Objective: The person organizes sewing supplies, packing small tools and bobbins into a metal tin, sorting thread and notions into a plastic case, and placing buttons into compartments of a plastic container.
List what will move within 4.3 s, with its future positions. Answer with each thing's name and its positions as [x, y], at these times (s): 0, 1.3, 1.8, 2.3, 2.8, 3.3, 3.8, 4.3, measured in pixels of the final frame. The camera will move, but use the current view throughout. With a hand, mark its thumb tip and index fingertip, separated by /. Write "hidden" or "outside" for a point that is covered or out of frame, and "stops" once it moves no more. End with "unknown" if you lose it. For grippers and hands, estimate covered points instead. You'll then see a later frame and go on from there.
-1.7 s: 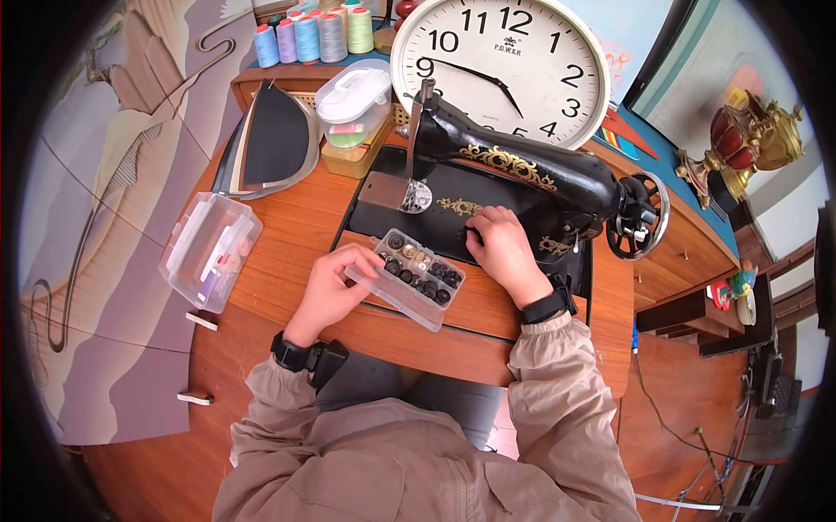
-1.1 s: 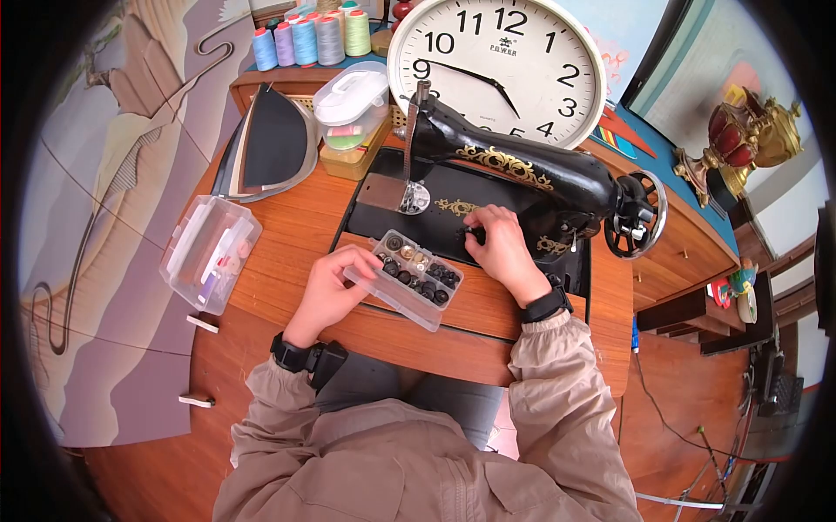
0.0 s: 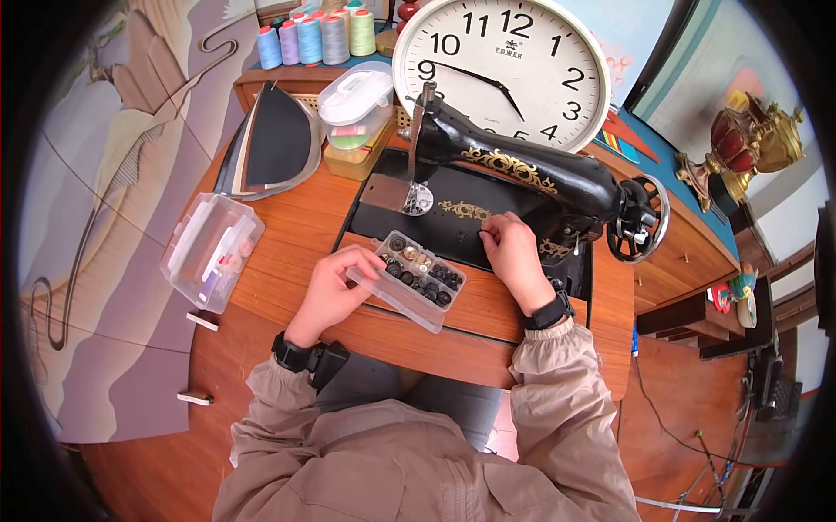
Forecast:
right hand: [483, 234]/[486, 228] [458, 249]/[455, 242] [459, 244]/[457, 233] [457, 256]/[460, 244] [464, 255]/[462, 248] [482, 236]/[485, 227] [467, 237]/[466, 230] [445, 276]/[440, 269]

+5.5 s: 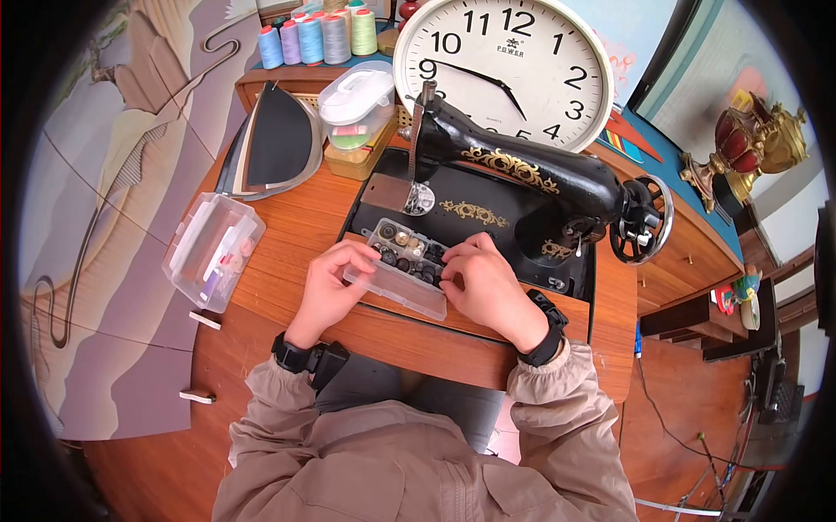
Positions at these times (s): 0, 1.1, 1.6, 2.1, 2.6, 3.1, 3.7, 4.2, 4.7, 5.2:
small clear compartment box of buttons: [408, 264] [405, 257] [406, 260] [407, 263] [407, 262] [407, 263] [407, 264] [406, 264] [375, 240] [362, 228]
left hand: [368, 276]/[366, 275] [361, 268]/[359, 270] [369, 270]/[362, 271] [369, 272]/[363, 272] [370, 273]/[364, 272] [369, 274]/[364, 273] [369, 274]/[364, 273] [370, 275]/[363, 273] [336, 255]/[329, 258] [325, 248]/[319, 251]
right hand: [450, 283]/[448, 280] [467, 251]/[467, 241] [466, 242]/[465, 236] [490, 230]/[490, 225] [495, 233]/[492, 226] [456, 251]/[452, 245] [487, 242]/[491, 236] [469, 252]/[469, 243] [451, 248]/[441, 226] [428, 266]/[415, 234]

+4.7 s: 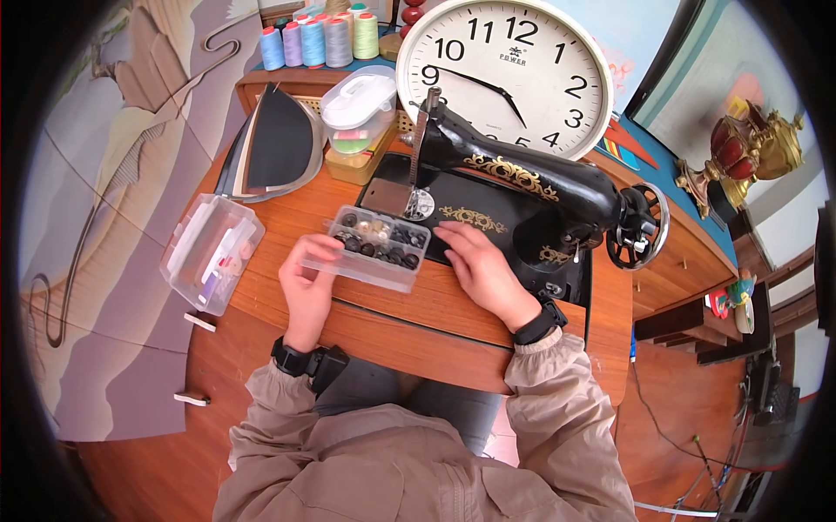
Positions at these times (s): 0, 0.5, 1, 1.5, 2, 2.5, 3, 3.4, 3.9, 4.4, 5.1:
small clear compartment box of buttons: [376, 245] [364, 233] [365, 233] [370, 235] [375, 237] [386, 246] [395, 264] [396, 267] [394, 268] [395, 268] [388, 261]
right hand: [451, 254]/[441, 231] [428, 271]/[415, 240] [427, 270]/[416, 243] [424, 266]/[420, 230] [426, 258]/[423, 240] [442, 261]/[438, 256] [446, 243]/[439, 237] [442, 248]/[433, 238] [440, 261]/[435, 251] [437, 254]/[432, 246] [424, 267]/[420, 260]

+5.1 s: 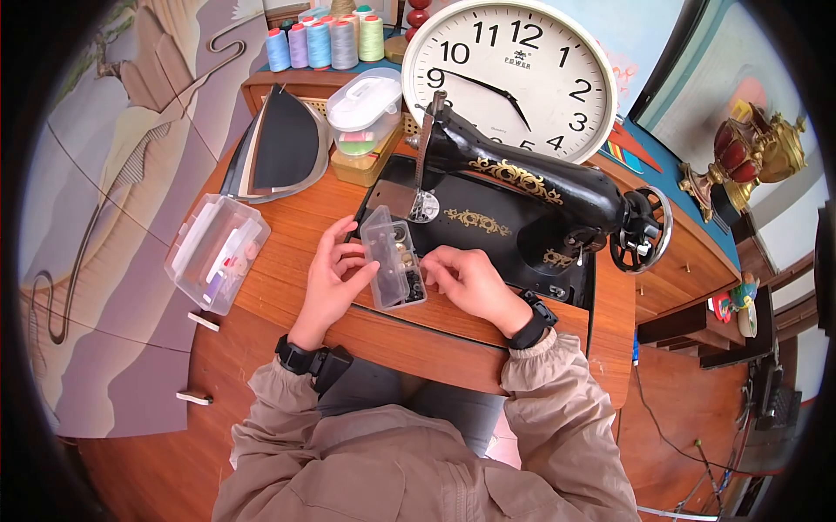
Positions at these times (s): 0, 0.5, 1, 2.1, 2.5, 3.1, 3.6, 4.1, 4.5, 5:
small clear compartment box of buttons: [393, 262] [399, 265] [402, 256] [405, 248] [420, 243] [430, 243] [434, 242] [440, 240] stops
clear plastic case with white and teal labeled lid: [218, 253] [218, 253] [218, 253] [218, 253] [218, 253] [215, 252] [208, 258] [263, 266] [346, 290] [355, 289]
left hand: [374, 266]/[359, 222] [398, 306]/[399, 254] [390, 285]/[390, 254] [371, 265]/[376, 250] [363, 255]/[362, 240] [205, 280]/[164, 274] [189, 293]/[167, 287] [220, 334]/[187, 280] [304, 347]/[274, 283] [291, 303]/[281, 273]
right hand: [429, 269]/[425, 262] [426, 267]/[425, 251] [434, 263]/[435, 247] [430, 273]/[441, 257] [444, 272]/[455, 252] [453, 272]/[465, 250] [453, 273]/[468, 253] [458, 273]/[474, 252] [461, 267]/[482, 246] [457, 262]/[482, 242]

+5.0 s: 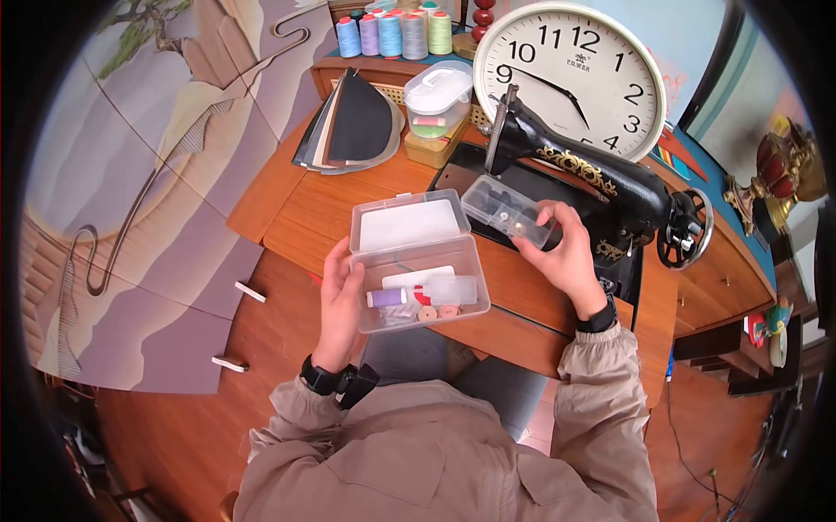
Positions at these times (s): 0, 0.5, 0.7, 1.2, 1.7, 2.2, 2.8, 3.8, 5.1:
small clear compartment box of buttons: [507, 213] [444, 277] [443, 281] [448, 282] [448, 282] hidden hidden hidden hidden
clear plastic case with white and teal labeled lid: [418, 262] [440, 262] [439, 261] [444, 262] [446, 279] [450, 285] [445, 266] [482, 296] [676, 259]
left hand: [361, 263]/[352, 236] [399, 267]/[383, 233] [408, 274]/[385, 232] [417, 289]/[390, 234] [386, 266]/[370, 229] [405, 322]/[398, 249] [423, 312]/[440, 270] [441, 342]/[448, 275] [455, 288]/[454, 251]
right hand: [520, 242]/[543, 224] [479, 305]/[484, 275] [477, 309]/[474, 276] [487, 252]/[493, 217] [508, 253]/[492, 210] [534, 255]/[489, 229] [482, 279]/[468, 246] [522, 272]/[509, 251] [689, 258]/[678, 262]

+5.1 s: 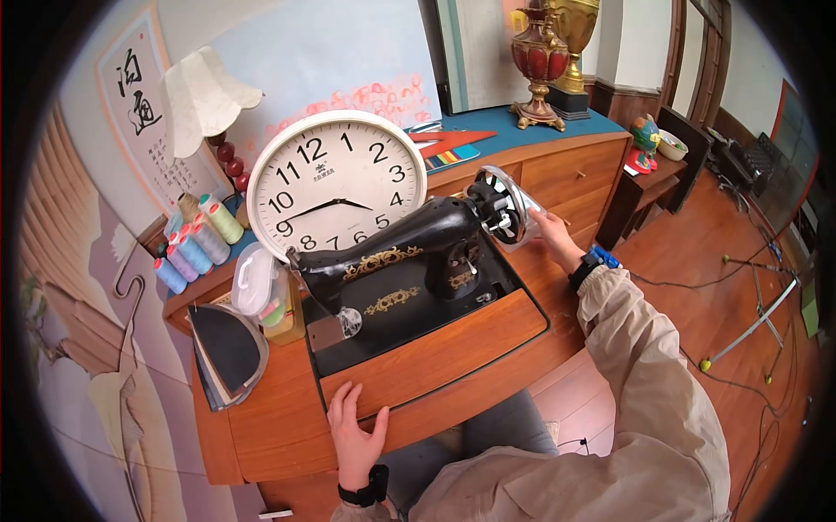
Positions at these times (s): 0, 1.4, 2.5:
left hand: [383, 411]/[358, 389] [378, 407]/[365, 403] [365, 403]/[362, 406]
right hand: [528, 208]/[526, 216] [512, 294]/[519, 298] [508, 302]/[517, 302]

